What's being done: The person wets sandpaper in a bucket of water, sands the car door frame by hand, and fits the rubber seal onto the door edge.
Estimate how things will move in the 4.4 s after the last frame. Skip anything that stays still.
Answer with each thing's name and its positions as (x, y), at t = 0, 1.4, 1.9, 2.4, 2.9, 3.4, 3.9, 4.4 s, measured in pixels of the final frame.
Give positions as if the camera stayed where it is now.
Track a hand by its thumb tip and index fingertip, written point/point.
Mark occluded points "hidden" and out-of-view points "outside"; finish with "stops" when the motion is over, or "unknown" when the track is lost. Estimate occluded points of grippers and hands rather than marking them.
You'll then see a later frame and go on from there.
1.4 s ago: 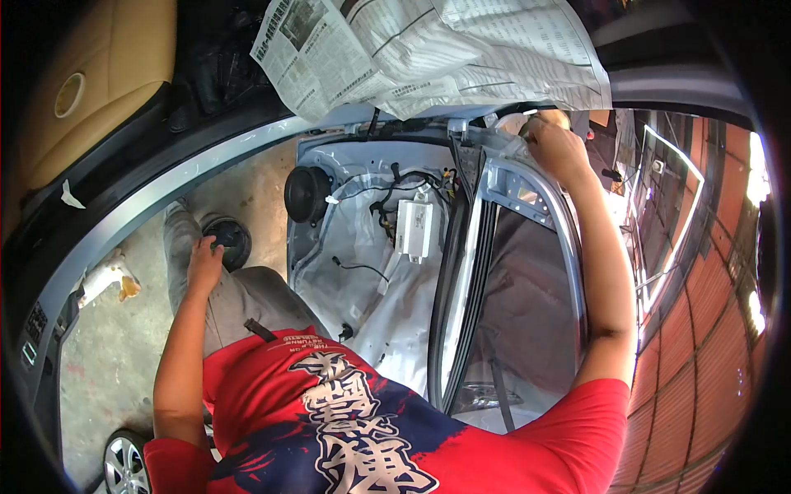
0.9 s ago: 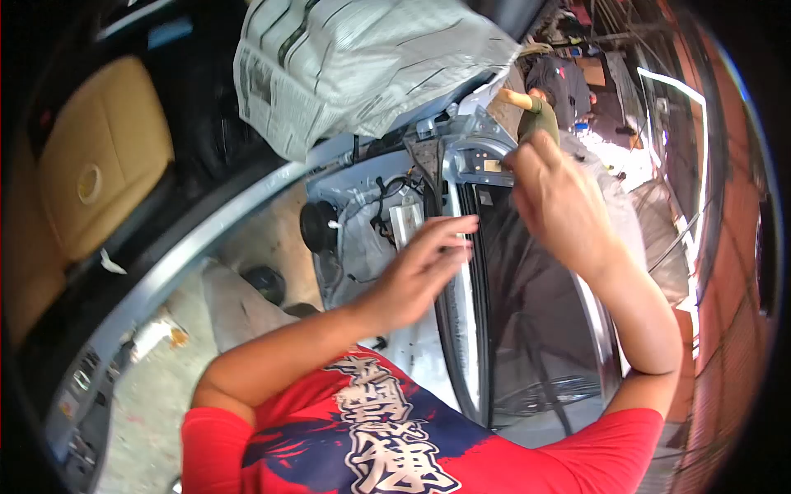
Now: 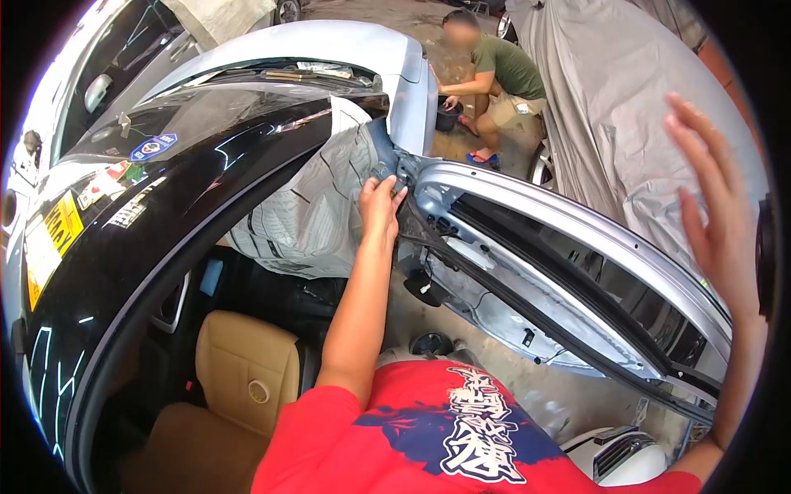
dark gray folded sandpaper: (397, 184) (392, 160) (395, 159) (394, 160) (393, 155) (403, 152) (416, 155) (400, 153)
left hand: (392, 176)/(388, 179) (405, 163)/(398, 172) (404, 164)/(398, 171) (404, 162)/(398, 170) (407, 160)/(400, 163) (414, 160)/(405, 169) (425, 165)/(418, 172) (417, 160)/(408, 167)
right hand: (695, 190)/(666, 128) (668, 204)/(653, 152) (663, 207)/(649, 155) (660, 207)/(648, 156) (657, 206)/(644, 157) (657, 213)/(643, 168) stops

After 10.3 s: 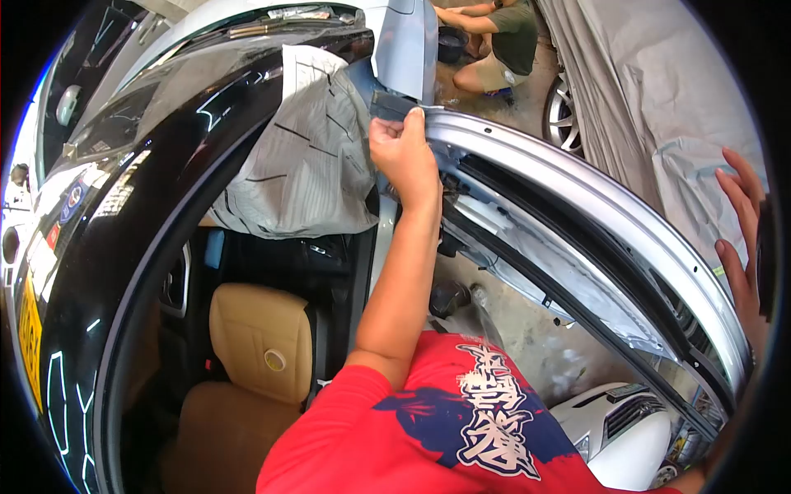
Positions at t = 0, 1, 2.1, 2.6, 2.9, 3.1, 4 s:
dark gray folded sandpaper: (392, 106) (390, 106) (352, 212) (454, 338) (458, 361) (455, 369) (443, 286)
left hand: (413, 108)/(402, 116) (410, 109)/(404, 122) (370, 218)/(364, 223) (465, 344)/(460, 345) (461, 367)/(460, 367) (454, 374)/(456, 372) (461, 329)/(454, 324)
right hand: (727, 242)/(720, 179) (717, 241)/(712, 174) (717, 251)/(719, 188) (706, 308)/(719, 257) (526, 414)/(517, 389) (469, 374)/(469, 365) (438, 291)/(450, 282)

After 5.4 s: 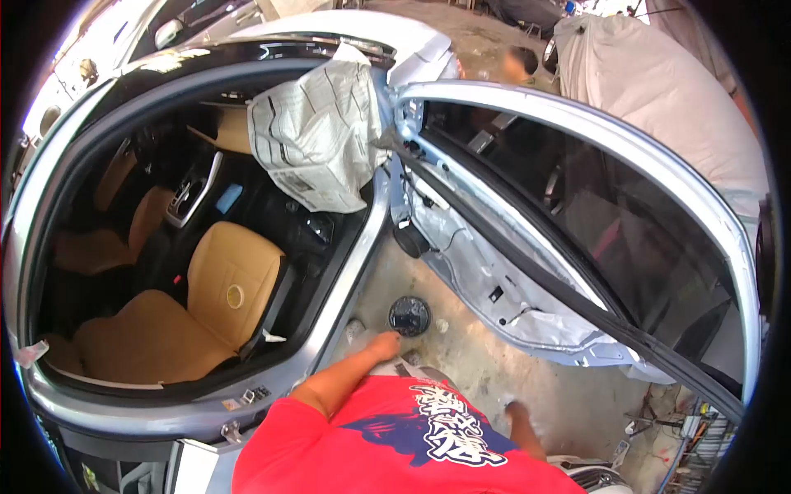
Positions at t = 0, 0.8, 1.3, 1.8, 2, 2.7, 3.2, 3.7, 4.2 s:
dark gray folded sandpaper: hidden (389, 192) (383, 76) (387, 83) (383, 84) (380, 90) (383, 90) (377, 95) (383, 97)
left hand: (398, 345)/(399, 339) (377, 190)/(407, 200) (388, 272)/(394, 281) (376, 281)/(385, 284) (373, 281)/(382, 283) stops
right hand: (499, 409)/(502, 409) (387, 196)/(393, 189) (390, 79)/(391, 72) (394, 82)/(394, 77) (390, 87)/(387, 77) (387, 88)/(382, 79) (391, 91)/(384, 81) (382, 92)/(375, 84) (391, 97)/(380, 92)

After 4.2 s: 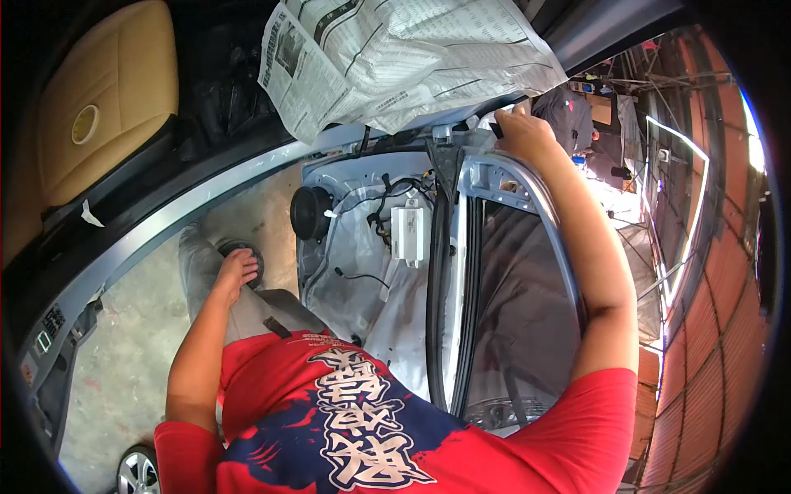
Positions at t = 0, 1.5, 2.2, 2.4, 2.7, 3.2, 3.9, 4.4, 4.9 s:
dark gray folded sandpaper: (497, 130) (499, 132) (505, 130) (497, 133) (498, 134) (502, 134) (522, 122) (504, 123) (508, 122)
right hand: (504, 143)/(502, 122) (507, 145)/(504, 124) (516, 138)/(514, 123) (509, 142)/(506, 125) (514, 138)/(509, 128) (514, 142)/(513, 131) (526, 137)/(532, 124) (517, 132)/(515, 123) (516, 131)/(517, 120)

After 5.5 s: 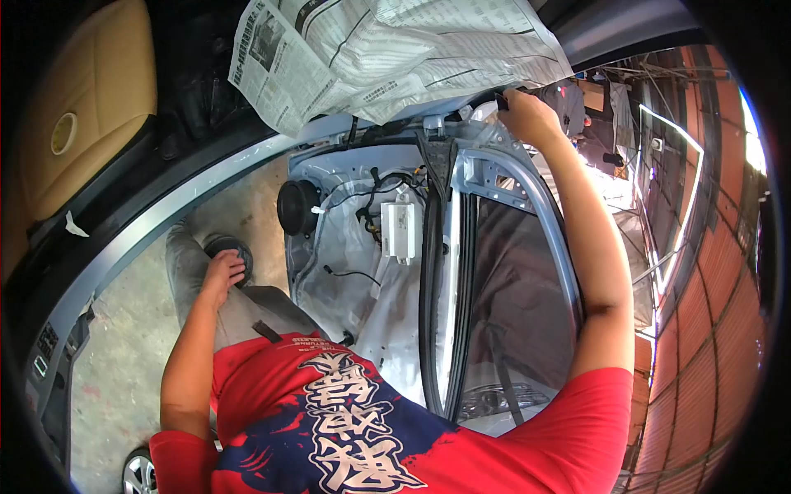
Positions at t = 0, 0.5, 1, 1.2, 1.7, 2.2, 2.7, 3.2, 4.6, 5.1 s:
dark gray folded sandpaper: (502, 103) (491, 110) (488, 123) (484, 124) (480, 126) (513, 131) (521, 132) (518, 124) (528, 132) (510, 119)
right hand: (507, 116)/(510, 109) (503, 120)/(503, 102) (498, 129)/(497, 120) (497, 129)/(491, 120) (492, 134)/(491, 121) (518, 145)/(523, 126) (523, 145)/(526, 128) (520, 138)/(526, 122) (527, 144)/(533, 136) (513, 126)/(520, 116)

